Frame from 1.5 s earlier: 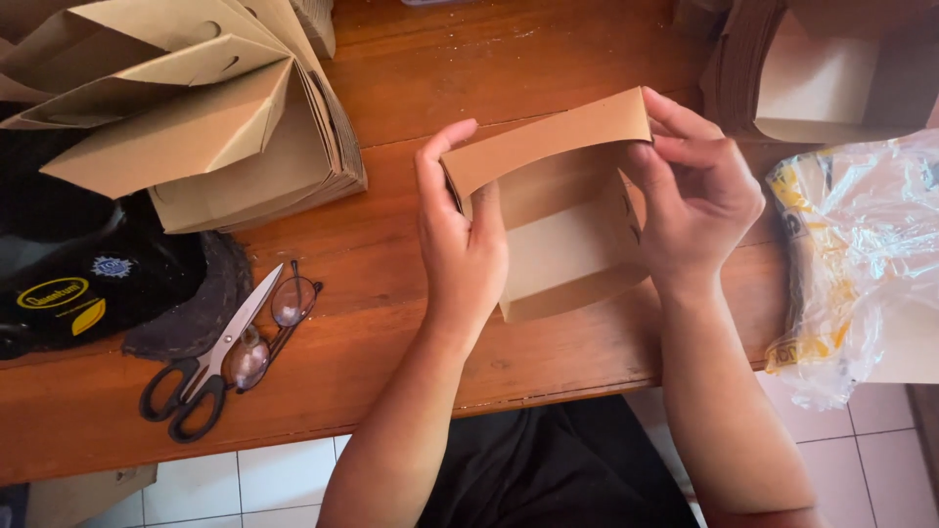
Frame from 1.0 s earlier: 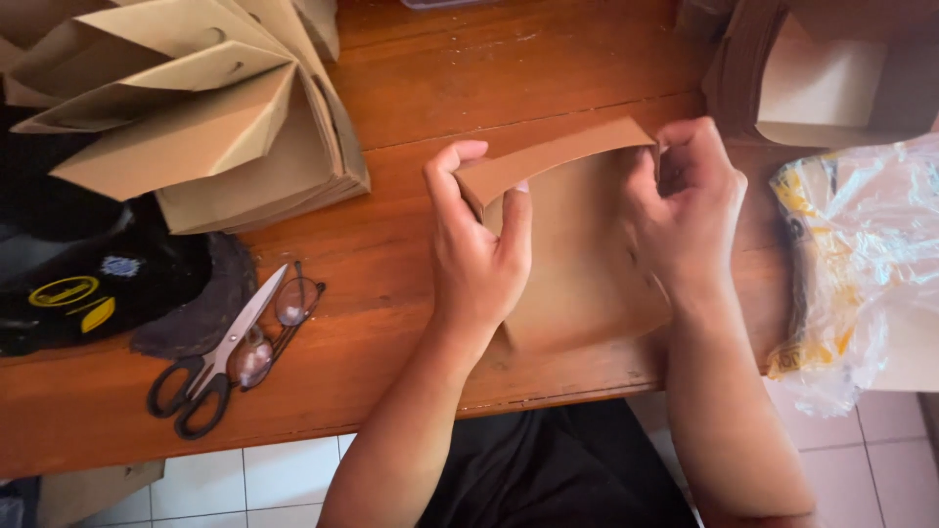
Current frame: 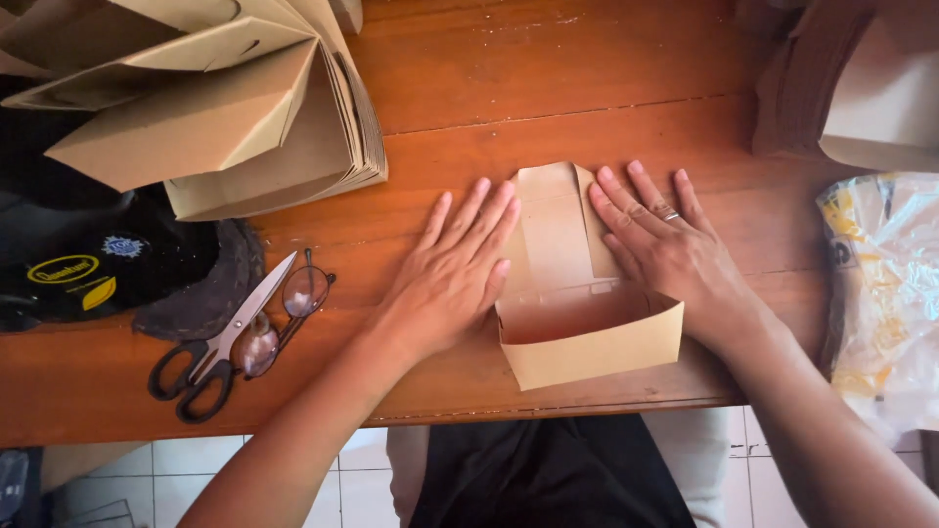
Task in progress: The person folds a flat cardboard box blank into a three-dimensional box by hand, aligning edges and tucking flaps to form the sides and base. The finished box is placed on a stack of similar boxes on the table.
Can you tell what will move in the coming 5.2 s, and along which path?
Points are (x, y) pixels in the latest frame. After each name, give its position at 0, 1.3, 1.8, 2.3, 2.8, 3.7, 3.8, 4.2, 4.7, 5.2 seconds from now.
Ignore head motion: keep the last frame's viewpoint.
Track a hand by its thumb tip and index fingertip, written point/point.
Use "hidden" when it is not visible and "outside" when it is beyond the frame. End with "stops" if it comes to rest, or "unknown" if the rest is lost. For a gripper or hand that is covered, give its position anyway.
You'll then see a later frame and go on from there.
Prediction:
brown cardboard food box: (580, 286) (606, 385) (651, 470) (620, 423) (610, 352) outside outside outside outside outside
left hand: (507, 267)/(517, 203) (524, 275)/(496, 195) (557, 345)/(524, 311) (541, 397)/(526, 326) (497, 344)/(528, 328) (893, 224)/(844, 183) outside outside (914, 23)/(903, 23) (670, 170)/(670, 99)
right hand: (609, 240)/(589, 191) (628, 280)/(640, 181) (621, 334)/(612, 311) (652, 368)/(695, 359) (695, 361)/(667, 351) outside outside outside outside (898, 227)/(934, 192)

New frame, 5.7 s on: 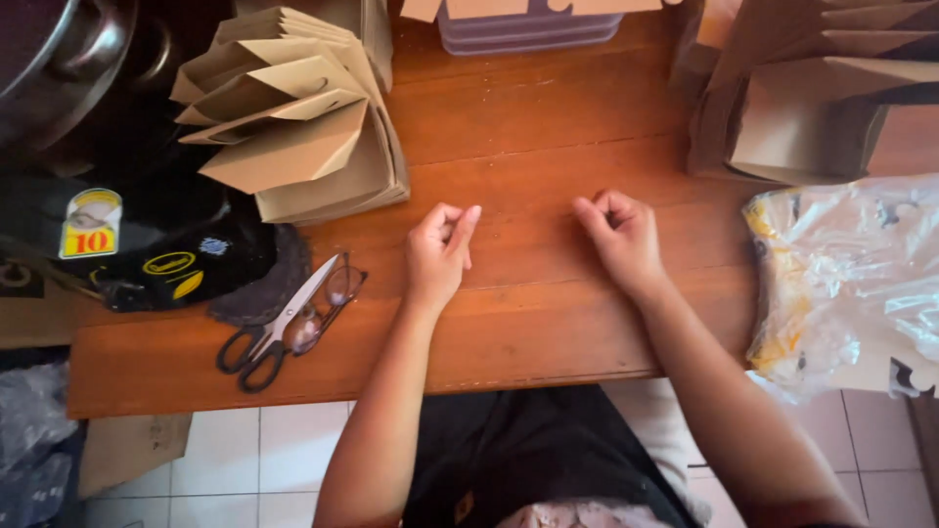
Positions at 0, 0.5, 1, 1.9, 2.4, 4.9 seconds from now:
left hand: (476, 217)/(475, 229) (465, 219)/(459, 195) (477, 222)/(493, 202) (506, 251)/(468, 198) (512, 262)/(494, 204) (483, 217)/(486, 209)
right hand: (574, 211)/(588, 228) (532, 237)/(551, 179) (550, 226)/(564, 224) (552, 229)/(577, 174) (551, 230)/(579, 173) unknown

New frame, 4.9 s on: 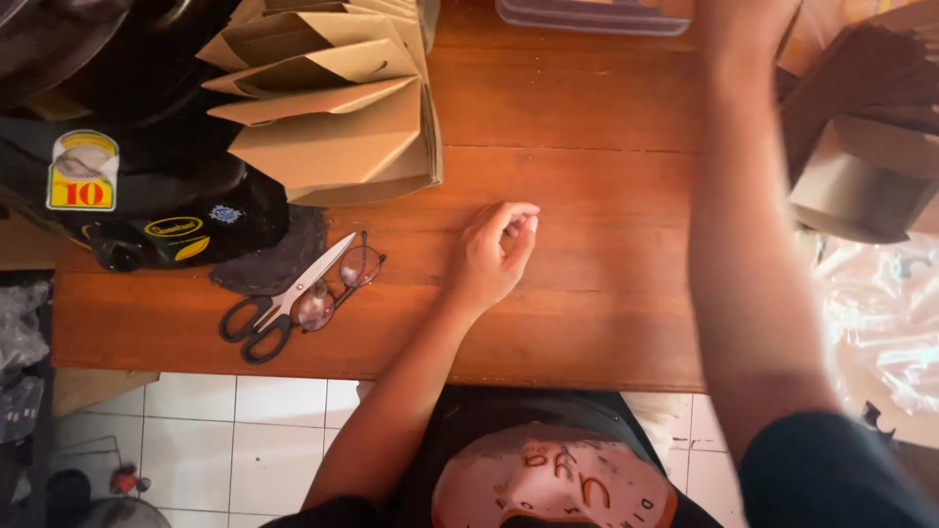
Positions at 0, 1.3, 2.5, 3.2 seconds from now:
left hand: (532, 222)/(536, 213) (547, 231)/(542, 169) (550, 226)/(549, 182) (880, 421)/(888, 425)

